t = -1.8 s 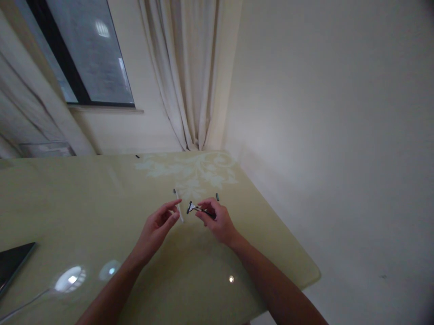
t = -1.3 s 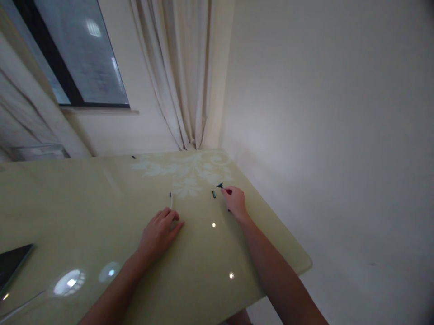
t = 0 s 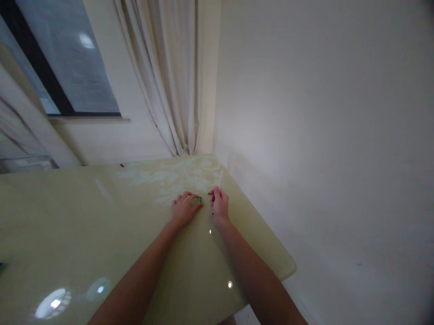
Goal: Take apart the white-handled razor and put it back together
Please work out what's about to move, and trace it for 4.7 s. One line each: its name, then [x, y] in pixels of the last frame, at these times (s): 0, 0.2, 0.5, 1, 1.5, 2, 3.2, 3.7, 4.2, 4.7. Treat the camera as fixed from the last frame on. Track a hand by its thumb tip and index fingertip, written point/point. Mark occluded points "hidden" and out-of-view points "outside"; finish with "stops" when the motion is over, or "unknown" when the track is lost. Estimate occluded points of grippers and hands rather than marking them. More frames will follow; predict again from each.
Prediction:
green-striped razor blade cartridge: [201, 200] [201, 199] [187, 216] [169, 226] [165, 225] [170, 232] [164, 221] stops
white toothbrush with dark bristles: [218, 190] [215, 190] [208, 194] [190, 210] [195, 212] [185, 222] [183, 216] [182, 216] [182, 220] [180, 225]
left hand: [201, 203]/[198, 197] [202, 202]/[200, 197] [187, 219]/[189, 213] [169, 231]/[169, 220] [167, 230]/[163, 220] [172, 238]/[167, 226] [165, 228]/[165, 215] stops
right hand: [216, 185]/[210, 194] [213, 186]/[207, 194] [202, 191]/[198, 193] [182, 210]/[180, 214] [194, 202]/[191, 217] [172, 226]/[176, 234] [181, 216]/[178, 220] [179, 220]/[177, 221] [178, 220]/[177, 223] [177, 221]/[177, 225]

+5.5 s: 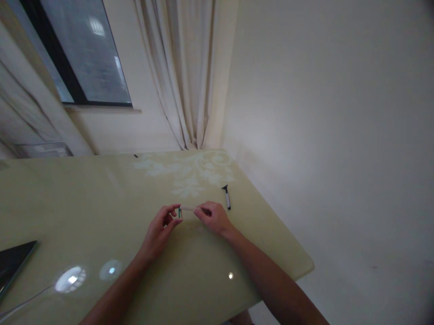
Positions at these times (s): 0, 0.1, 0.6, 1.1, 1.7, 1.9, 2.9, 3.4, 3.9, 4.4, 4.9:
right hand: [192, 214]/[193, 218] [192, 214]/[194, 220] [192, 214]/[199, 222] [193, 213]/[201, 222] stops

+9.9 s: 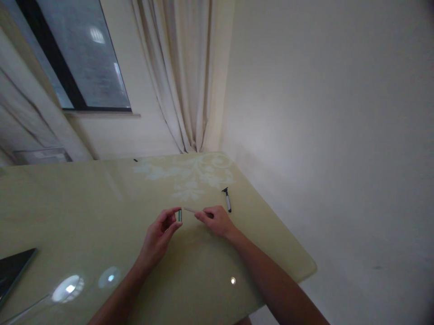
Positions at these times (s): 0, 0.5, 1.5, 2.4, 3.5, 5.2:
white toothbrush with dark bristles: [199, 213] [195, 218] [199, 213] [194, 220] [193, 220] hidden
right hand: [195, 215]/[207, 225] [192, 218]/[196, 227] [194, 213]/[196, 222] [192, 221]/[192, 228] [192, 219]/[193, 226] unknown

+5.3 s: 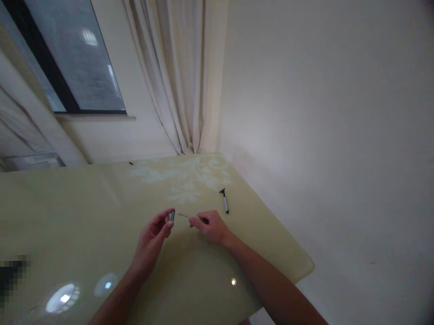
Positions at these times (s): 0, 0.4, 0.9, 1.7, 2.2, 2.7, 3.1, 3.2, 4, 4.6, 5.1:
right hand: [187, 221]/[189, 230] [187, 219]/[188, 229] [186, 219]/[187, 231] [188, 217]/[191, 229] [188, 221]/[195, 231] [188, 220]/[201, 231] [188, 223]/[202, 232] [190, 219]/[203, 229] [188, 223]/[198, 233] stops

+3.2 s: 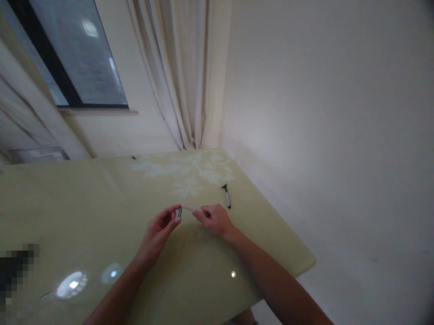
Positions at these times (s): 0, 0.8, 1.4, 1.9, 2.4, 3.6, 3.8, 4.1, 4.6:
green-striped razor blade cartridge: [179, 213] [179, 214] [179, 214] [179, 213] [179, 212] [183, 213] [205, 211] [213, 193] [215, 195]
white toothbrush with dark bristles: [196, 211] [194, 216] [196, 212] [193, 218] [196, 210] [224, 187] [239, 185] [239, 188] [240, 190]
left hand: [181, 218]/[181, 206] [181, 219]/[181, 207] [181, 218]/[181, 207] [181, 218]/[181, 206] [181, 218]/[181, 207] [187, 219]/[184, 208] [208, 215]/[203, 206] [216, 197]/[213, 191] [217, 198]/[215, 192]
right hand: [192, 214]/[205, 224] [191, 218]/[200, 227] [192, 214]/[201, 225] [191, 217]/[198, 228] [193, 214]/[201, 225] [222, 186]/[220, 191] [235, 184]/[233, 186] [239, 189]/[237, 192] [234, 187]/[236, 188]

